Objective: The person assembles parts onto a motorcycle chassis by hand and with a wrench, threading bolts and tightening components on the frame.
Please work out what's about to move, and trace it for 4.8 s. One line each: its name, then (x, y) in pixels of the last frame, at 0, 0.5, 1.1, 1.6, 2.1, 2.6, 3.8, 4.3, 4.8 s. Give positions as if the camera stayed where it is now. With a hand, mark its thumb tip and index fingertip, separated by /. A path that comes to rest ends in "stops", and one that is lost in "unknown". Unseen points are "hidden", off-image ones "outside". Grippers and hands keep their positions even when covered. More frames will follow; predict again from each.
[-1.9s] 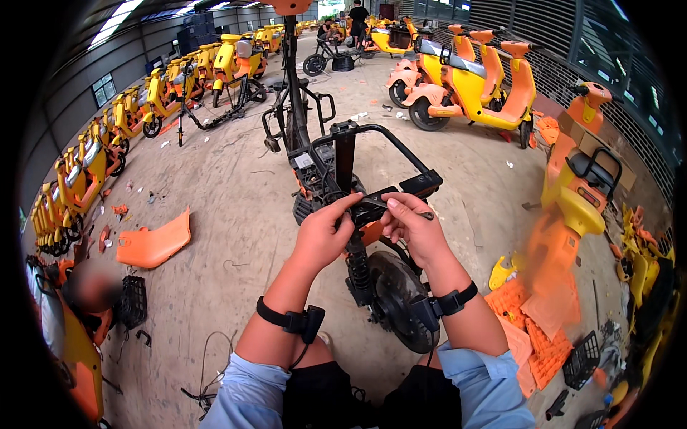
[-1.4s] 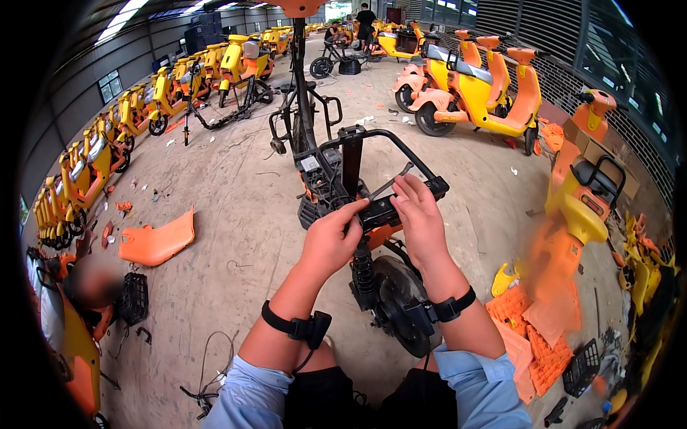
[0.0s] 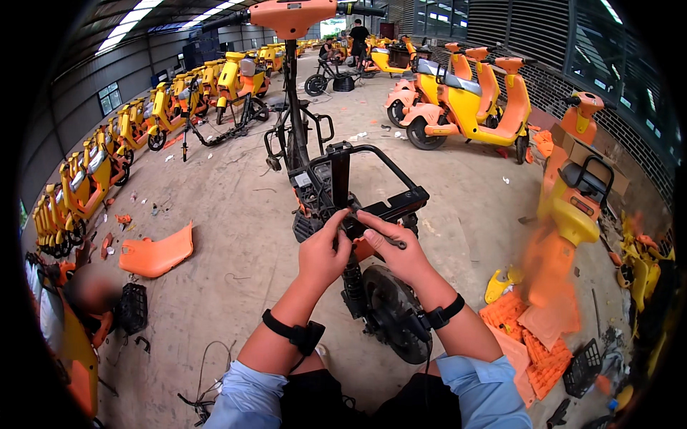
dark metal ring wrench: (379, 232) (389, 210) (334, 190) (307, 215) (323, 246) (376, 236) (310, 222) (358, 241) (385, 215)
left hand: (343, 233)/(347, 212) (346, 234)/(349, 211) (352, 238)/(355, 213) (362, 246)/(355, 219) (330, 265)/(335, 264) (336, 231)/(343, 207) (355, 247)/(356, 224) (329, 230)/(334, 218) (335, 232)/(345, 209)
right hand: (366, 235)/(360, 216) (388, 204)/(413, 189) (334, 214)/(345, 194) (325, 237)/(330, 209) (330, 247)/(330, 225) (361, 234)/(357, 206) (326, 235)/(334, 214) (344, 240)/(345, 219) (370, 218)/(389, 189)

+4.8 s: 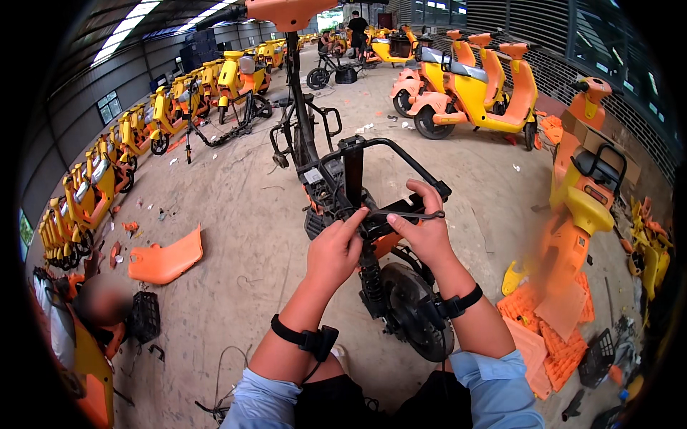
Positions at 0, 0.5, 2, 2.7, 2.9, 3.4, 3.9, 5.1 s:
dark metal ring wrench: (406, 213) (393, 189) (327, 239) (404, 224) (405, 197) (379, 182) (341, 190) (398, 241)
left hand: (353, 234)/(363, 209) (359, 239)/(366, 214) (356, 255)/(354, 256) (356, 236)/(363, 209) (357, 237)/(366, 209) (365, 238)/(369, 213) (367, 241)/(368, 210) (361, 232)/(367, 208)
right hand: (391, 218)/(409, 186) (380, 209)/(393, 187) (354, 243)/(355, 217) (383, 222)/(403, 202) (401, 203)/(437, 186) (366, 212)/(383, 190) (346, 232)/(357, 196) (382, 249)/(378, 229)

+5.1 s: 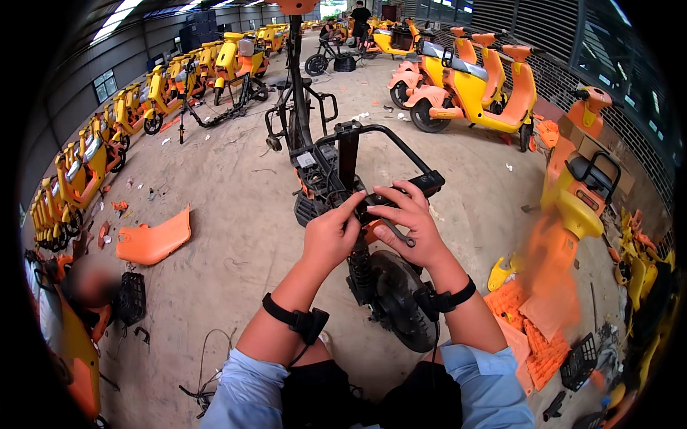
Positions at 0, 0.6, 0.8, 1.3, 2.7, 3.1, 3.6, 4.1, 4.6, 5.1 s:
dark metal ring wrench: (391, 226) (387, 177) (364, 165) (323, 220) (399, 191) (397, 181) (355, 163) (361, 164) (341, 172) (327, 178)
left hand: (354, 216)/(361, 192) (360, 220)/(364, 195) (361, 221)/(363, 194) (361, 232)/(365, 209) (352, 219)/(359, 192) (355, 221)/(360, 193) (363, 223)/(361, 193) (363, 224)/(361, 191) (363, 225)/(367, 200) (325, 211)/(326, 203)
right hand: (374, 233)/(372, 213) (390, 184)/(400, 170) (358, 193)/(368, 176) (341, 224)/(343, 195) (390, 202)/(398, 196) (377, 210)/(394, 181) (339, 205)/(355, 173) (340, 210)/(363, 175) (349, 211)/(359, 183) (357, 220)/(354, 181)

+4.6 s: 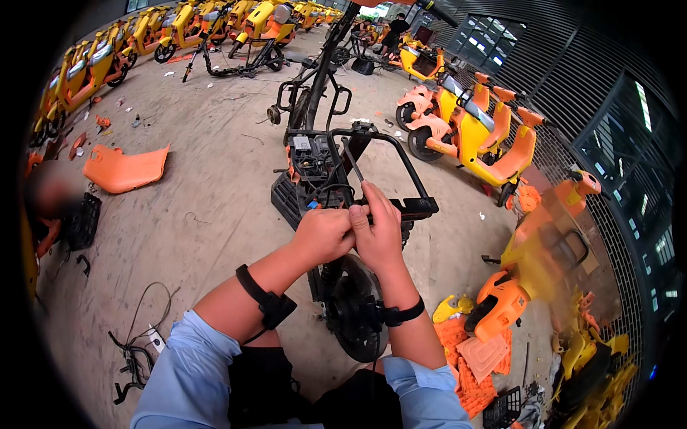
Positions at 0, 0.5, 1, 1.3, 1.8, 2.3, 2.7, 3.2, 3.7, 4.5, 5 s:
dark metal ring wrench: (355, 168) (340, 169) (325, 218) (355, 231) (381, 222) (390, 226) (403, 219) (394, 223) stops
left hand: (356, 226)/(369, 203) (320, 199)/(322, 192) (339, 213)/(342, 202) (360, 233)/(371, 212) (349, 207)/(347, 184) (358, 198)/(360, 189) (359, 198)/(362, 191) stops
right hand: (352, 208)/(366, 185) (353, 219)/(364, 181) (350, 222)/(359, 194) (352, 220)/(359, 198) (366, 205)/(375, 194) (373, 204)/(375, 207) (392, 202)/(393, 195) (388, 216)/(391, 205) stops

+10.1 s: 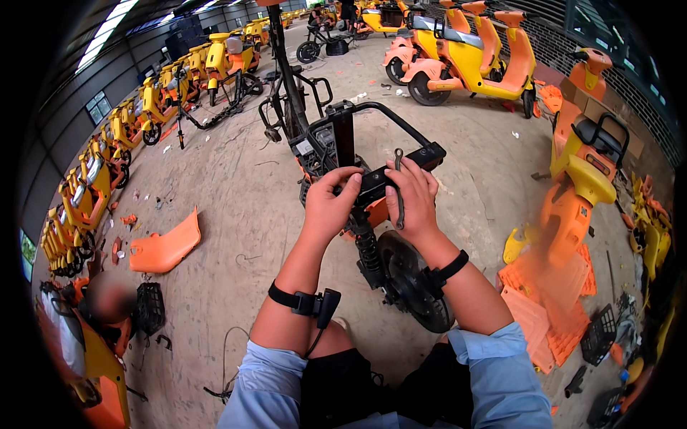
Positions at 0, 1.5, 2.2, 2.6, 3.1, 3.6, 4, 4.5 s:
dark metal ring wrench: (399, 189) (399, 189) (398, 189) (398, 189) (399, 189) (399, 189) (400, 190) (427, 199)
small dark bolts: hidden hidden hidden hidden hidden (302, 198) (300, 201) (315, 191)
left hand: (361, 177)/(356, 169) (358, 177)/(357, 171) (362, 174)/(354, 175) (356, 173)/(356, 166) (359, 171)/(350, 173) (292, 184)/(304, 178) (283, 174)/(291, 186) (306, 177)/(313, 169)

